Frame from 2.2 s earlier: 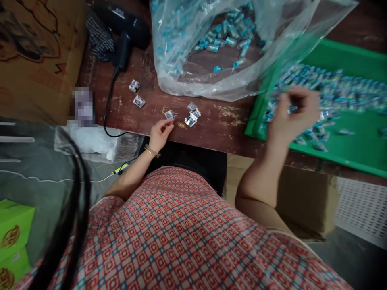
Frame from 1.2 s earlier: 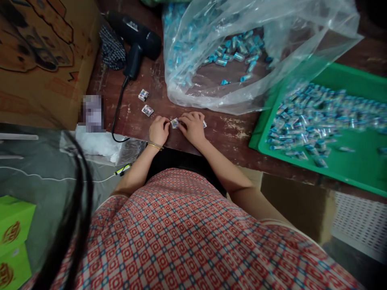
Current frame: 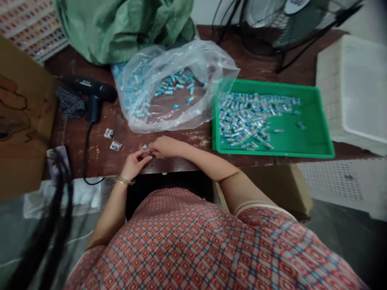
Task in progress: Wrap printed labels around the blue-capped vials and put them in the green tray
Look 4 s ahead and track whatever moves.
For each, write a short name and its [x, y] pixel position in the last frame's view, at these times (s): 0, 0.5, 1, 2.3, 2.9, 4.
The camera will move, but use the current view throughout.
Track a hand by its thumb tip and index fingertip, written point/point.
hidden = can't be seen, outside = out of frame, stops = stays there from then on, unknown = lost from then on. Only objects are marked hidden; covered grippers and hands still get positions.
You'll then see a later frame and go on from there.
blue-capped vial: hidden hidden [166, 98] [172, 150] [171, 151] [146, 146]
printed label: [146, 149] [152, 148] [160, 149] [168, 156] [170, 152] [146, 146]
left hand: [152, 157]/[151, 155] [155, 152]/[152, 155] [163, 149]/[160, 151] [170, 158]/[166, 158] [173, 151]/[173, 150] [149, 150]/[144, 146]
right hand: [152, 153]/[152, 155] [167, 90]/[164, 92] [165, 100]/[167, 99] [173, 153]/[174, 148] [170, 154]/[170, 153] [144, 145]/[150, 147]

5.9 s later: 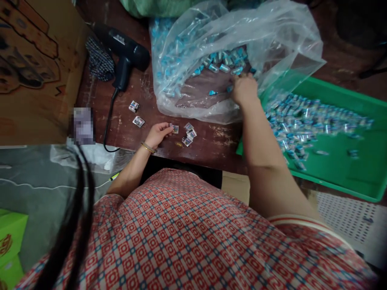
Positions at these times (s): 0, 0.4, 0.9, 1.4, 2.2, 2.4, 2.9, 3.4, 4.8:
blue-capped vial: [233, 79] [209, 101] [192, 133] [203, 126] [190, 140] [191, 140] hidden hidden hidden
printed label: [175, 129] [175, 130] [181, 134] [188, 136] [188, 138] [191, 138] hidden hidden hidden
printed label: hidden hidden hidden hidden [176, 131] [176, 131] [176, 131] [174, 130] [153, 121]
left hand: [176, 128]/[172, 132] [178, 131]/[173, 134] [189, 136]/[181, 139] [190, 139]/[182, 139] [187, 139]/[188, 138] [190, 139]/[191, 138] [173, 130]/[171, 129] [169, 133]/[168, 134] [156, 119]/[152, 126]
right hand: [219, 86]/[220, 88] [204, 106]/[209, 96] [186, 133]/[186, 133] [206, 122]/[206, 116] [183, 142]/[186, 139] [183, 142]/[186, 140] [253, 127]/[259, 119] [176, 129]/[173, 130] [174, 130]/[172, 118]

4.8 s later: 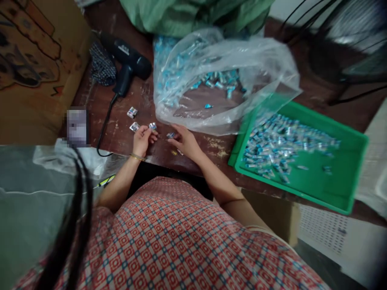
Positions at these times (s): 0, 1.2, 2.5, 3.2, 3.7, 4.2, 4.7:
printed label: [152, 127] [178, 140] hidden hidden hidden hidden hidden
left hand: [155, 126]/[151, 131] [181, 143]/[175, 142] [168, 134]/[167, 134] [173, 140]/[175, 140] [177, 134]/[175, 138] [174, 134]/[170, 139] [173, 132]/[168, 137]
right hand: [172, 138]/[170, 125] [185, 133]/[187, 131] [269, 139]/[284, 131] [185, 135]/[185, 135] [183, 132]/[179, 131] [198, 105]/[197, 100] [199, 89]/[199, 87]

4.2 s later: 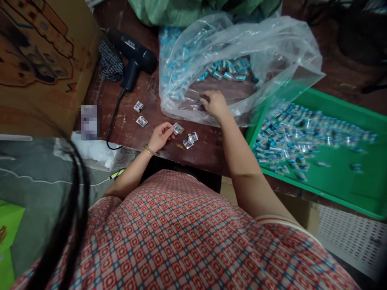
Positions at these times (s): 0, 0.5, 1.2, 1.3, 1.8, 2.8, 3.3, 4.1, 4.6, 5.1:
blue-capped vial: hidden [209, 80] [193, 129] [193, 127] [187, 135] hidden hidden hidden hidden hidden
blue-capped vial: hidden hidden hidden hidden hidden hidden hidden [199, 102] [199, 128] [186, 136]
printed label: [177, 128] [175, 126] [179, 132] [180, 133] [185, 139] hidden hidden hidden hidden hidden
printed label: hidden hidden hidden hidden [179, 130] [179, 130] [176, 131] [173, 132] [181, 140] [183, 142]
left hand: [177, 128]/[173, 133] [177, 126]/[172, 131] [184, 135]/[178, 140] [186, 138]/[178, 140] [189, 143]/[185, 141] [176, 132]/[175, 131] [174, 137]/[176, 130] [177, 134]/[172, 137] [184, 142]/[177, 142] [187, 144]/[179, 144]
right hand: [203, 99]/[201, 95] [203, 82]/[203, 80] [192, 123]/[188, 124] [196, 122]/[192, 120] [188, 133]/[188, 132] [259, 134]/[268, 125] [182, 132]/[179, 132] [193, 104]/[193, 99] [199, 129]/[198, 121] [185, 137]/[185, 128]

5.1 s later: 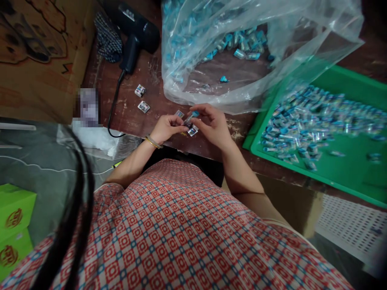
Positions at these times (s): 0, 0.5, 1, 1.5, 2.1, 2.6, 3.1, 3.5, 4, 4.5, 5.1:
blue-capped vial: [191, 118] [191, 126] [192, 128] hidden hidden hidden hidden hidden hidden hidden hidden
blue-capped vial: hidden hidden hidden hidden hidden hidden hidden hidden [199, 89] [185, 105] [184, 117]
printed label: [179, 114] [179, 114] [179, 114] [180, 115] [181, 119] [173, 119] [169, 123] [176, 107] [174, 112] [178, 117] [182, 120]
left hand: [191, 128]/[183, 128] [190, 123]/[189, 132] [191, 127]/[190, 134] [179, 120]/[179, 113] [181, 120]/[179, 113] [174, 117]/[171, 121] [172, 119]/[170, 123] [182, 110]/[178, 110] [176, 113]/[173, 111] [181, 121]/[175, 122] [185, 121]/[187, 121]
right hand: [190, 119]/[190, 109] [183, 131]/[185, 124] [184, 131]/[186, 128] [285, 118]/[314, 104] [183, 118]/[184, 121] [211, 63]/[212, 58] [197, 47]/[199, 36] [211, 77]/[206, 77] [196, 91]/[196, 84] [186, 103]/[188, 100] [183, 120]/[184, 116]

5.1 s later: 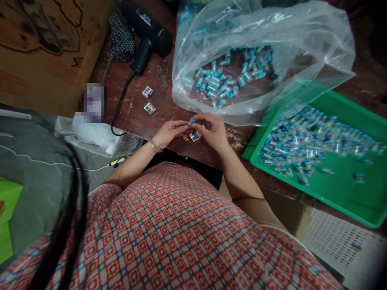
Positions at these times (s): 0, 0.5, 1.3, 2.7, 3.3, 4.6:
blue-capped vial: [190, 122] [195, 130] hidden hidden hidden hidden
blue-capped vial: hidden hidden hidden hidden [209, 94] [198, 133]
printed label: [189, 126] [195, 130] hidden hidden hidden hidden
printed label: hidden hidden [201, 129] [198, 125] [188, 123] [197, 133]
left hand: [191, 127]/[192, 126] [195, 131]/[197, 132] [196, 135]/[196, 133] [199, 127]/[195, 129] [191, 126]/[184, 126] [196, 132]/[195, 135]
right hand: [190, 125]/[191, 122] [190, 131]/[192, 131] [207, 131]/[204, 132] [202, 121]/[203, 124] [206, 93]/[207, 92] [191, 135]/[193, 132]

